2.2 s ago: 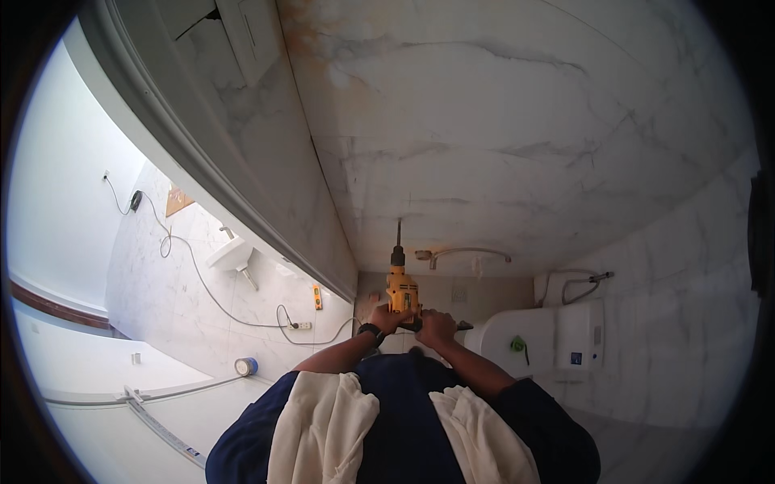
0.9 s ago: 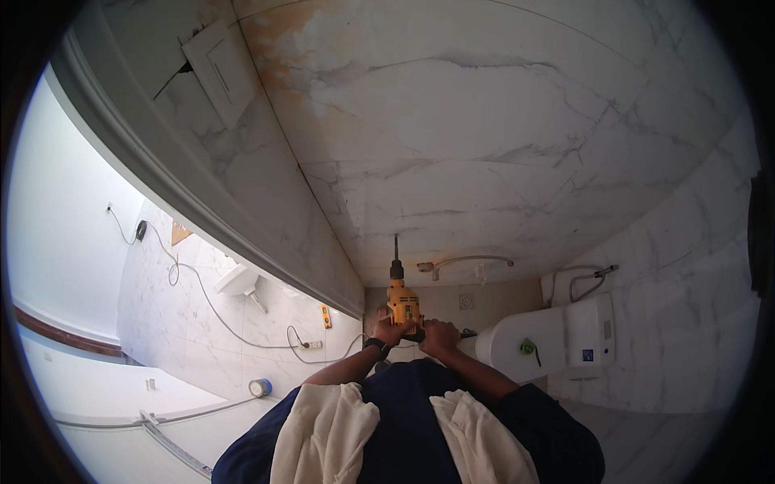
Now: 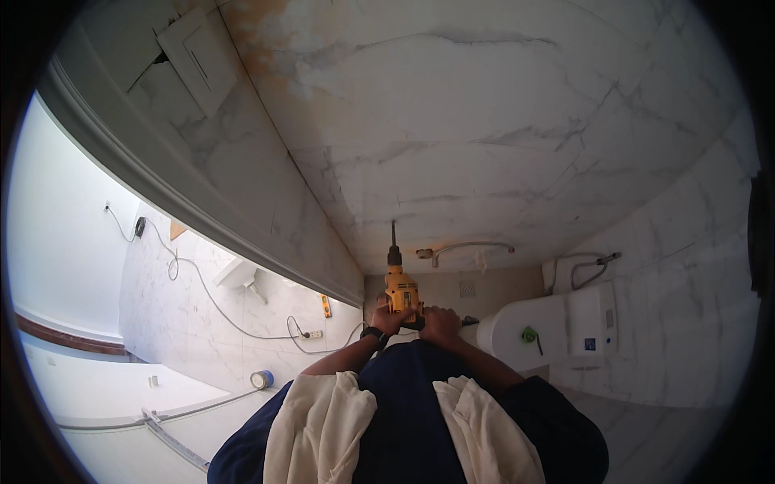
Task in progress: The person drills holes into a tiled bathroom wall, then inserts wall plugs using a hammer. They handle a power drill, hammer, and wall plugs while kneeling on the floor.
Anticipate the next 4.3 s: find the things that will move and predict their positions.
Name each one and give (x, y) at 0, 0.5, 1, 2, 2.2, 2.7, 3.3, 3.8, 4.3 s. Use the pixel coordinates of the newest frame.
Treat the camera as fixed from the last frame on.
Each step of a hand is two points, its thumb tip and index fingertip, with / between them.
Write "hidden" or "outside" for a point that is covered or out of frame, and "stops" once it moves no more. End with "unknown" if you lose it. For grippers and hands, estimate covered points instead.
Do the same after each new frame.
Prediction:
yellow power drill: (400, 287) (399, 286) (398, 287) (400, 300) (420, 301) (454, 289) stops
left hand: (415, 306)/(406, 308) (415, 305)/(406, 307) (412, 307)/(403, 309) (407, 317)/(400, 323) (426, 320)/(418, 325) (466, 306)/(453, 312) stops
right hand: (425, 332)/(428, 317) (424, 330)/(428, 315) (424, 331)/(426, 315) (422, 342)/(427, 327) (440, 347)/(445, 332) (480, 332)/(481, 314) (479, 331)/(479, 316) stops

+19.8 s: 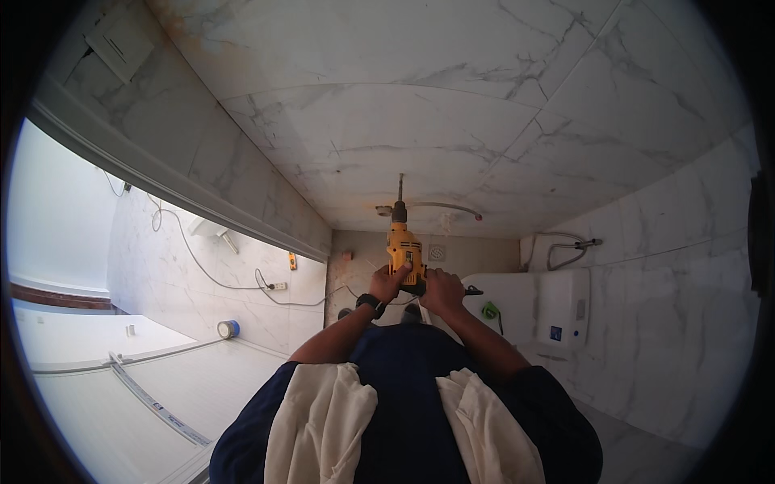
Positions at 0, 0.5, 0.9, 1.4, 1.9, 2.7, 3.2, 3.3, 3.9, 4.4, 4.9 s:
yellow power drill: (403, 244) (404, 252) (403, 247) (402, 240) (402, 244) (403, 245) (389, 274) (386, 272) (374, 250) (372, 248) (368, 245)
left hand: (409, 265)/(402, 274) (409, 272)/(403, 281) (409, 269)/(401, 279) (408, 262)/(400, 273) (408, 264)/(401, 274) (408, 265)/(401, 275) (398, 296)/(390, 301) (395, 293)/(387, 300) (378, 272)/(370, 279) (375, 269)/(367, 276) (372, 266)/(364, 271)
right hand: (426, 297)/(430, 280) (425, 305)/(431, 287) (424, 302)/(429, 286) (423, 296)/(428, 279) (424, 296)/(429, 278) (423, 299)/(428, 281) (416, 322)/(420, 304) (414, 319)/(416, 301) (393, 300)/(398, 282) (390, 297)/(395, 280) (387, 294)/(393, 278)

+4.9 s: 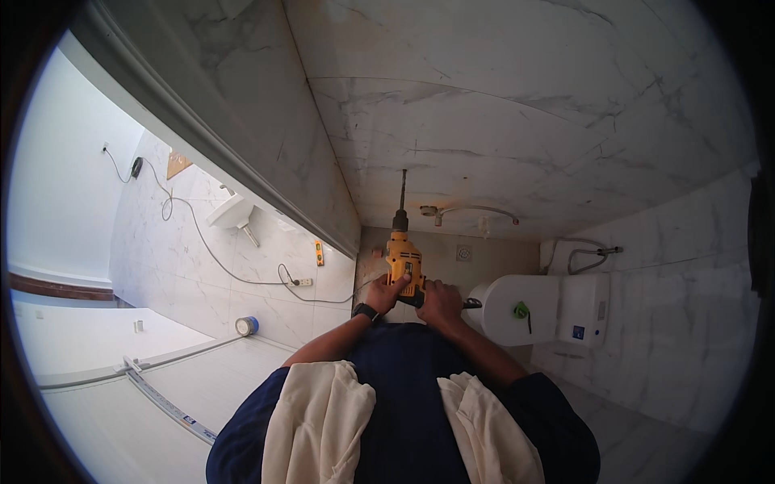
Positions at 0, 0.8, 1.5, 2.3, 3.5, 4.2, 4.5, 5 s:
yellow power drill: (403, 254) (399, 242) (395, 249) (391, 238) (385, 240) (383, 247) (385, 252) (382, 266)
left hand: (407, 276)/(399, 281) (403, 263)/(397, 272) (399, 269)/(393, 277) (395, 259)/(390, 267) (388, 263)/(382, 272) (385, 270)/(380, 278) (387, 274)/(383, 282) (384, 288)/(378, 291)
right hand: (423, 306)/(429, 288) (419, 295)/(424, 277) (415, 301)/(421, 284) (411, 292)/(417, 275) (405, 295)/(410, 278) (403, 301)/(408, 282) (405, 305)/(410, 288) (401, 316)/(407, 296)

